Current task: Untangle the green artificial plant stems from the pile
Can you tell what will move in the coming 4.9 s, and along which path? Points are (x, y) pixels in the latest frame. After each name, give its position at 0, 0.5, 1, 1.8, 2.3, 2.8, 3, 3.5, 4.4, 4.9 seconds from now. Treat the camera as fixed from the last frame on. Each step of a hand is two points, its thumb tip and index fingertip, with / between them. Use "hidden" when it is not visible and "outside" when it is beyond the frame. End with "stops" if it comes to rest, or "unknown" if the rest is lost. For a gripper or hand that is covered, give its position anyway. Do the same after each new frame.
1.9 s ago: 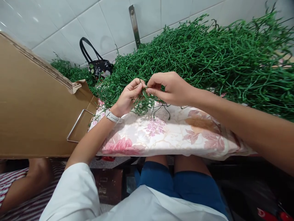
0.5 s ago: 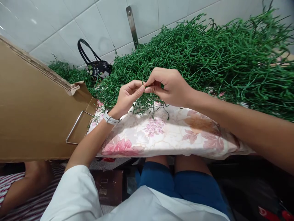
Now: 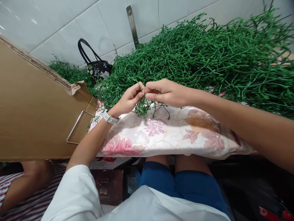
bunch of green artificial plant stems: (143, 104) (138, 111) (145, 110) (145, 114) (148, 109) (147, 103) (146, 103) (146, 103) (146, 104) (141, 110)
left hand: (148, 94)/(141, 97) (148, 110)/(142, 108) (152, 97)/(145, 100) (150, 108)/(146, 106) (153, 98)/(146, 99) (145, 86)/(141, 91) (146, 89)/(142, 91) (146, 92)/(140, 90) (147, 96)/(142, 92) (149, 105)/(141, 99)
right hand: (144, 98)/(153, 99) (148, 109)/(159, 109) (145, 88)/(151, 89) (153, 105)/(159, 104) (149, 93)/(163, 92) (144, 95)/(148, 93) (145, 93)/(150, 93) (146, 94)/(145, 89) (150, 97)/(148, 93) (149, 102)/(154, 102)

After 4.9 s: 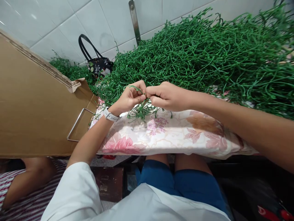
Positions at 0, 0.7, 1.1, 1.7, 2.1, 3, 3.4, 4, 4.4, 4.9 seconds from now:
bunch of green artificial plant stems: (143, 109) (138, 117) (144, 111) (148, 106) (149, 104) (141, 115) (149, 112) (149, 113) (148, 114) (154, 118)
left hand: (151, 103)/(142, 97) (150, 116)/(138, 110) (148, 103)/(143, 99) (146, 91)/(142, 86) (148, 89)/(144, 86) (134, 76)/(127, 82) (141, 78)/(135, 77) (140, 78)/(138, 78) (142, 77)/(137, 80) (147, 84)/(140, 85)
right hand: (151, 100)/(156, 101) (155, 112)/(161, 112) (150, 88)/(161, 92) (150, 87)/(160, 83) (147, 86)/(150, 89) (154, 81)/(161, 90) (198, 29)/(194, 34) unknown

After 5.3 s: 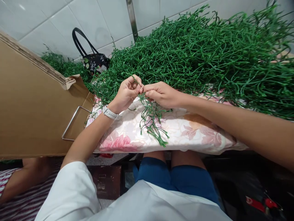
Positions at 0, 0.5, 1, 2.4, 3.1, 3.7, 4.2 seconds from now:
bunch of green artificial plant stems: (152, 117) (151, 115) (152, 115) (152, 114) (153, 99) (157, 99) (159, 105)
left hand: (147, 91)/(140, 85) (143, 84)/(135, 81) (145, 86)/(139, 81) (141, 75)/(138, 75) (142, 75)/(136, 82) (145, 89)/(147, 86) (132, 93)/(138, 96)
right hand: (146, 93)/(151, 100) (148, 91)/(150, 94) (141, 95)/(145, 98) (181, 50)/(180, 48) (145, 87)/(149, 88) (148, 85)/(150, 82) (148, 93)/(150, 98)

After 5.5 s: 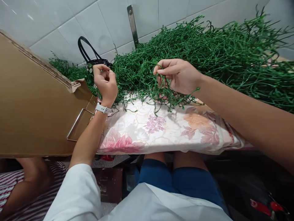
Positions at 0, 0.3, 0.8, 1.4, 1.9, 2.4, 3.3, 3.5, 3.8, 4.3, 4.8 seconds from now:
bunch of green artificial plant stems: (170, 95) (168, 106) (158, 90) (150, 96) (146, 102) (142, 105) (142, 105) (142, 106) (141, 108) stops
left hand: (115, 67)/(111, 71) (127, 71)/(123, 64) (120, 69)/(122, 71) (146, 83)/(148, 80) (150, 85)/(148, 87) (152, 90)/(145, 91) (150, 86)/(150, 93) (151, 86)/(150, 91) (152, 92)/(149, 91) (154, 91)/(150, 95) (153, 90)/(145, 98)
right hand: (157, 74)/(157, 73) (151, 99)/(153, 96) (151, 73)/(157, 73) (147, 90)/(142, 80) (148, 85)/(151, 86) (146, 96)/(152, 96) (179, 47)/(178, 49) (168, 60)/(174, 56) (147, 97)/(147, 95) (145, 95)/(150, 94) (147, 94)/(153, 93)

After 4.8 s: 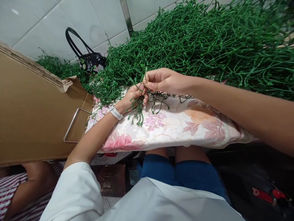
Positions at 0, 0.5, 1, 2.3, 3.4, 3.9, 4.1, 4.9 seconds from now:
bunch of green artificial plant stems: (140, 107) (139, 105) (140, 107) (144, 108) (146, 110) (146, 109) (146, 110) (146, 105)
left hand: (150, 85)/(142, 94) (150, 83)/(145, 91) (152, 84)/(149, 89) (147, 83)/(144, 90) (151, 92)/(142, 94) (151, 81)/(147, 92) (152, 82)/(145, 93) (144, 78)/(143, 85)
right hand: (143, 89)/(149, 87) (164, 43)/(163, 44) (141, 92)/(146, 91) (141, 87)/(147, 85) (140, 89)/(150, 91) (147, 90)/(152, 91) (147, 90)/(153, 92) (175, 21)/(179, 37)

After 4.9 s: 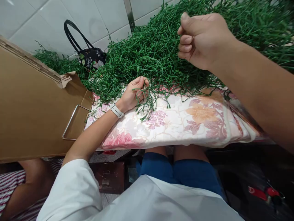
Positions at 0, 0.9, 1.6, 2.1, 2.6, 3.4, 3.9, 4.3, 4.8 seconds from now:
bunch of green artificial plant stems: (147, 103) (146, 104) (146, 104) (149, 103) (148, 111) (142, 113) (145, 104) stops
left hand: (145, 75)/(145, 83) (150, 82)/(144, 86) (149, 85)/(144, 83) (147, 79)/(143, 82) (152, 96)/(144, 92) (151, 96)/(145, 97) (149, 78)/(148, 82) (147, 79)/(146, 81) (145, 75)/(144, 80)
right hand: (180, 14)/(184, 31) (142, 92)/(147, 91) (145, 85)/(151, 85) (141, 87)/(150, 88) (150, 101)/(161, 99) (163, 113)/(170, 108) (194, 18)/(200, 10) (182, 34)/(185, 1) (146, 90)/(156, 90)

